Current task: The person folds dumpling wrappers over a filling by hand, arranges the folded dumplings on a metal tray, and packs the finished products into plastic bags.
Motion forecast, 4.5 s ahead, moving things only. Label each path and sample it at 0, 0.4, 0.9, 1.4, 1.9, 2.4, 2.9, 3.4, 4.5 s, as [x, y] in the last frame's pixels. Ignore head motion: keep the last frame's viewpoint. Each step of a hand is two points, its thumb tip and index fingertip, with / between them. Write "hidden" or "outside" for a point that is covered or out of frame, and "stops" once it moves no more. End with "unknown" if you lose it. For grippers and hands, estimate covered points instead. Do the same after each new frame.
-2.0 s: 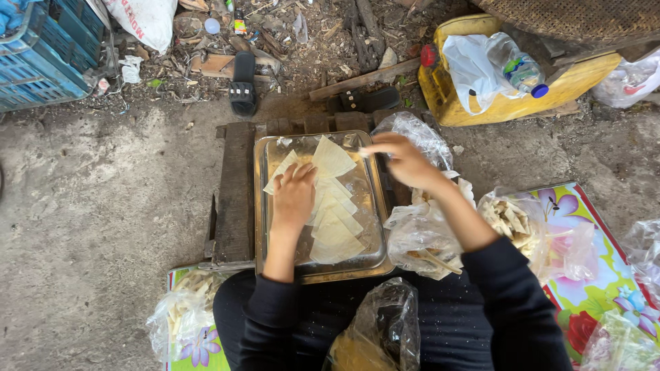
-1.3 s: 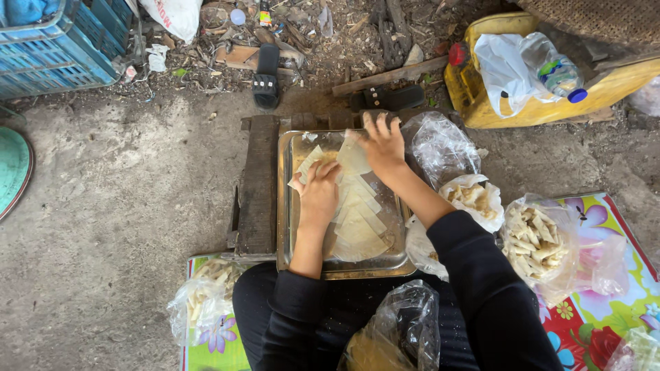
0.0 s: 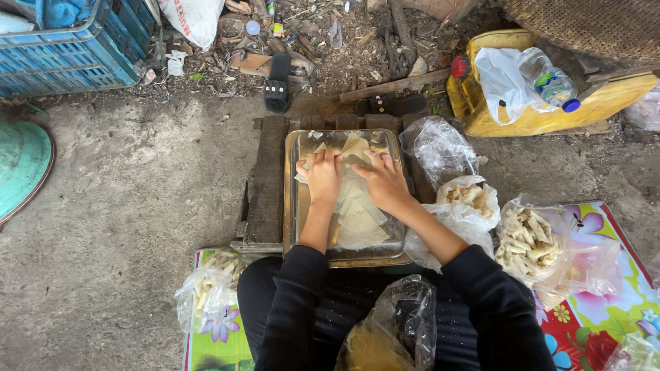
translucent plastic bag of filling: [445, 229] [445, 229] [445, 229] [445, 229] [445, 229] [490, 266] [495, 241] [503, 244] [496, 223]
small plastic spoon: hidden hidden hidden hidden [468, 266] hidden hidden hidden [483, 236]
left hand: [339, 156]/[338, 155] [340, 157]/[338, 156] [338, 160]/[340, 159] [335, 162]/[339, 155] [342, 183]/[346, 176] [444, 285]/[424, 275] [435, 207]/[430, 211] [459, 229]/[455, 207] [465, 205]/[469, 197]
right hand: [376, 180]/[353, 166] [369, 174]/[368, 157] [372, 170]/[368, 158] [462, 213]/[445, 196] [469, 277]/[479, 263] [474, 268]/[477, 265] [505, 251]/[508, 256] [499, 259]/[502, 262] [491, 237]/[490, 235]

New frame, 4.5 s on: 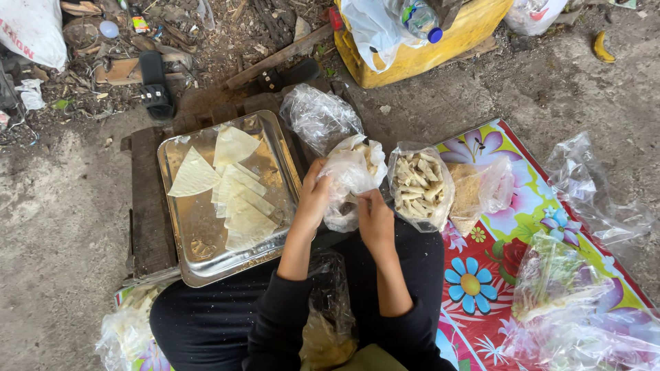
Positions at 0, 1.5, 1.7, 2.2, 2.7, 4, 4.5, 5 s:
translucent plastic bag of filling: [348, 188] [332, 189] [332, 189] [332, 189] [332, 189] [322, 210] [317, 184] [316, 191]
small plastic spoon: [356, 200] [356, 202] [348, 209] [264, 226] [260, 224] [335, 221] [328, 213] [321, 205]
left hand: [330, 175]/[335, 166] [302, 205]/[280, 178] [246, 246]/[236, 230] [236, 248]/[226, 237] [233, 245]/[224, 234] [244, 246]/[240, 240] stops
right hand: [362, 199]/[363, 197] [379, 202]/[374, 204] [375, 208]/[369, 210] [282, 225]/[279, 224] [280, 233]/[275, 226] [347, 222]/[349, 208] [332, 170]/[337, 158] [350, 176]/[350, 166]

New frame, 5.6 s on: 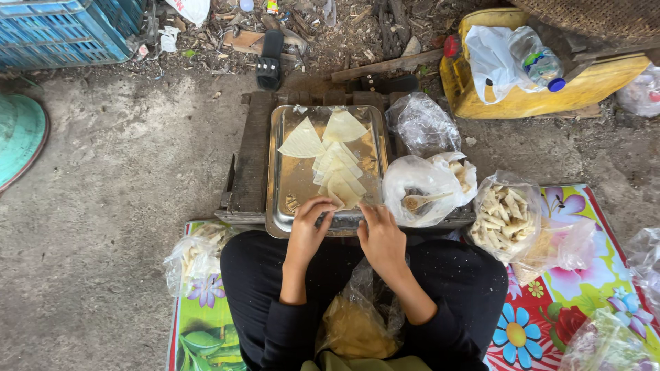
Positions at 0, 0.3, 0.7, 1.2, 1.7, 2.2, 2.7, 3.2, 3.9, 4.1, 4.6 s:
triangular dumpling wrapper: [342, 196] [339, 200] [338, 195] [337, 194] [338, 188] [341, 187] [339, 183] [339, 182] [336, 178] stops
left hand: [334, 214]/[333, 207] [334, 216]/[332, 208] [331, 193]/[328, 189] [332, 193]/[333, 187] [336, 192]/[334, 189] [337, 194]/[336, 185] [337, 192]/[335, 182] [337, 188]/[333, 186] [334, 183]/[333, 180] [334, 182]/[332, 181] [333, 180]/[332, 174]
right hand: [363, 222]/[361, 204] [349, 222]/[343, 206] [343, 192]/[346, 190] [343, 200]/[343, 191] [342, 188]/[343, 185] [345, 186]/[345, 183] [344, 185]/[344, 183] [343, 184]/[344, 179] stops

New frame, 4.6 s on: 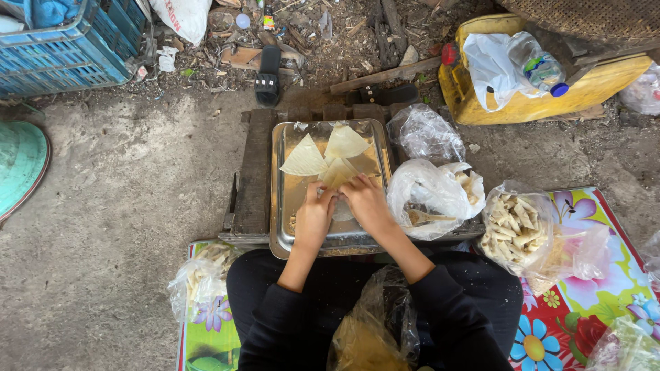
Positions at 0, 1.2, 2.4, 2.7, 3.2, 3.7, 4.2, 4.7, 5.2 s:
translucent plastic bag of filling: [426, 198] [426, 198] [426, 198] [426, 198] [429, 208] [440, 207] [430, 216] [434, 208] [422, 200]
small plastic spoon: [429, 217] [429, 217] [429, 217] [429, 217] [431, 220] [444, 228] [451, 219] [440, 219] [363, 201]
triangular dumpling wrapper: [337, 192] [310, 172] hidden hidden hidden hidden hidden hidden hidden
left hand: [335, 198]/[334, 192] [305, 185]/[310, 177] [188, 281]/[177, 275] [312, 244]/[310, 234] [404, 218]/[393, 193] [417, 207]/[402, 180] [371, 233]/[371, 221] [408, 230]/[413, 219] [330, 221]/[320, 210]
right hand: [343, 199]/[345, 193] [352, 204]/[353, 188] [448, 214]/[443, 209] [433, 220]/[436, 208] [439, 220]/[444, 220] [469, 226]/[465, 225] [474, 216]/[466, 218] [470, 219]/[464, 219] [382, 204]/[382, 201]

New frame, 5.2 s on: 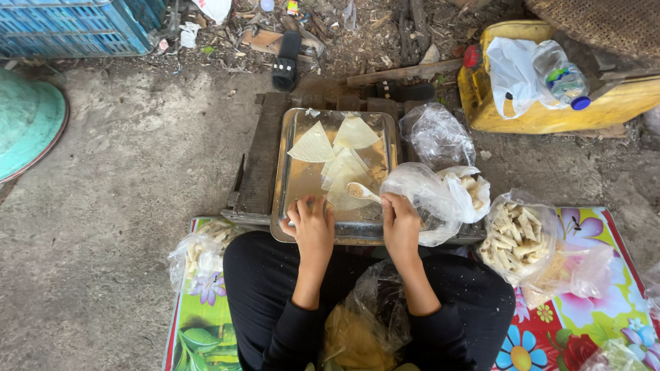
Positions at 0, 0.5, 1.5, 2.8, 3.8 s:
small plastic spoon: [366, 194] [356, 196] [436, 219] stops
left hand: [330, 210]/[322, 198] [335, 207]/[331, 193] [343, 206]/[348, 199] [338, 209]/[344, 197] [340, 198]/[344, 186]
right hand: [384, 199]/[385, 195] [382, 216]/[371, 202] [451, 219]/[450, 208] [355, 205]/[349, 188] [354, 190]/[353, 185]

